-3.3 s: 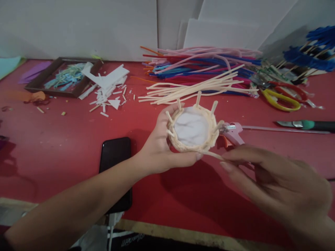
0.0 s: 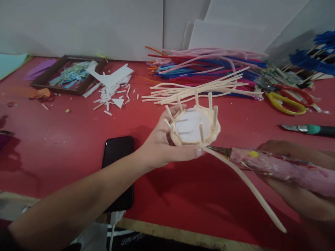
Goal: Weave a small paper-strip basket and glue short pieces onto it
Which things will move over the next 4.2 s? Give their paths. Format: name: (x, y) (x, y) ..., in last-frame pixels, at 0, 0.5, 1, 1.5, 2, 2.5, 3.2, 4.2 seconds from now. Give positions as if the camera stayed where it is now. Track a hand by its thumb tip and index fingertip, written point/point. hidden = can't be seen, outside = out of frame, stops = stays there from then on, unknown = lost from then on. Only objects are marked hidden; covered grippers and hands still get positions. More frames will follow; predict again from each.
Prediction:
small cream woven basket: (194, 127) (194, 127) (194, 127) (194, 128) (195, 128) (195, 129) (193, 132) (198, 139)
pink hot glue gun: (280, 168) (282, 162) (285, 158) (287, 154) (290, 149) (265, 140) (232, 127) (232, 127)
left hand: (212, 154)/(191, 101) (208, 154)/(192, 102) (208, 154)/(191, 100) (205, 155)/(187, 99) (205, 155)/(187, 97) (208, 158)/(191, 99) (207, 156)/(188, 106) (209, 170)/(194, 118)
right hand: (258, 163)/(259, 168) (257, 162)/(262, 164) (257, 165)/(256, 162) (260, 159)/(256, 149) (265, 156)/(262, 143) unknown

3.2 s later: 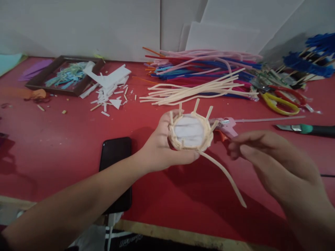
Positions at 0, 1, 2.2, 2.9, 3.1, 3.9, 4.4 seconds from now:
small cream woven basket: (190, 132) (195, 140) (201, 152) (203, 141) (200, 144) stops
left hand: (204, 157)/(186, 107) (205, 170)/(191, 119) (201, 188)/(204, 124) (211, 180)/(209, 129) (213, 179)/(205, 125) (214, 177)/(202, 120) (210, 174)/(199, 118)
right hand: (229, 147)/(229, 144) (228, 155)/(222, 157) (230, 163)/(221, 162) (223, 161)/(219, 162) (221, 162)/(217, 162) (217, 162)/(212, 163) (215, 162)/(207, 164)

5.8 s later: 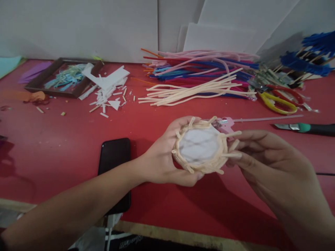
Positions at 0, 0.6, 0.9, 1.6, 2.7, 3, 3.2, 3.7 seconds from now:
small cream woven basket: (200, 146) (201, 150) (201, 148) (180, 122) (195, 136) (186, 126) stops
pink hot glue gun: (226, 125) (226, 125) (226, 125) (226, 125) (244, 124) (269, 130) (271, 139) (275, 168)
left hand: (205, 185)/(211, 135) (205, 189)/(214, 133) (205, 185)/(214, 137) (204, 146)/(178, 91) (204, 168)/(204, 107) (202, 153)/(187, 96) (206, 154)/(191, 97) (208, 155)/(196, 101)
right hand: (226, 153)/(231, 138) (221, 155)/(223, 140) (225, 155)/(229, 138) (241, 190)/(235, 198) (237, 138)/(241, 135) (243, 140)/(248, 135) unknown

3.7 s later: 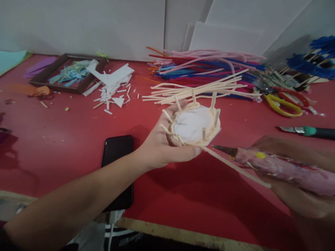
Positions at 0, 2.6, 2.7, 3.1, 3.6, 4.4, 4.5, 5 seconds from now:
small cream woven basket: (194, 124) (198, 129) (198, 129) (197, 129) (192, 126) (201, 141) stops
pink hot glue gun: (283, 168) (286, 131) (274, 124) (237, 130) stops
left hand: (216, 153)/(203, 99) (220, 161)/(198, 96) (218, 162)/(200, 97) (217, 161)/(200, 97) (214, 153)/(192, 97) (209, 170)/(204, 113) (209, 173)/(206, 115) (207, 176)/(206, 118)
right hand: (250, 164)/(250, 163) (257, 144)/(254, 145) (248, 138)/(252, 148) (230, 133)/(246, 139) (228, 160)/(223, 158) (235, 153)/(229, 155) stops

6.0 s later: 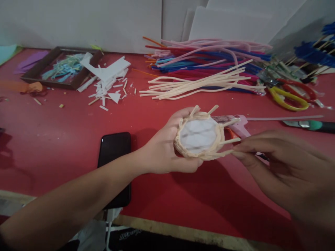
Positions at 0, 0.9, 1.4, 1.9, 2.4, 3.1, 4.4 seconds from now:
small cream woven basket: (199, 136) (202, 148) (202, 149) (203, 151) (203, 143) (203, 149) (215, 155)
left hand: (208, 166)/(204, 106) (203, 174)/(207, 131) (200, 185)/(211, 127) (196, 188)/(216, 129) (205, 178)/(212, 114) (199, 183)/(214, 145) (198, 192)/(223, 127)
right hand: (237, 149)/(233, 153) (228, 155)/(233, 162) (229, 160)/(233, 168) (228, 162)/(233, 168) (233, 160)/(239, 165) (231, 162)/(232, 167) (234, 170)/(239, 155)

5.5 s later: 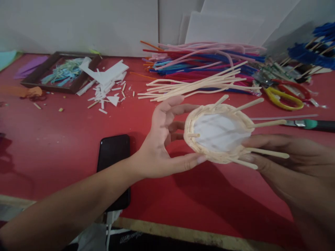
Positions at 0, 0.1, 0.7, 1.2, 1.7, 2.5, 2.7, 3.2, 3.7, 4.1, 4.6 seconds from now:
small cream woven basket: (219, 133) (220, 134) (226, 129) (227, 126) (227, 126) (219, 127) (218, 128) (215, 128) (213, 129) (219, 123) (213, 129)
left hand: (208, 165)/(191, 103) (209, 164)/(190, 104) (185, 118)/(180, 108) (184, 112)/(173, 119) (170, 99)/(166, 115) (166, 102)/(165, 105) (199, 122)/(190, 134) (209, 137)/(196, 139) (215, 139)/(197, 145) (203, 124)/(189, 136) (210, 136)/(193, 145)
right hand: (236, 153)/(239, 145) (238, 152)/(241, 143) (243, 152)/(249, 141) (243, 149)/(253, 136) (242, 150)/(250, 138) (234, 146)/(237, 139) (232, 148)/(232, 139) (231, 148)/(228, 142) (228, 148)/(226, 143) (231, 145)/(230, 139) (226, 148)/(224, 143)

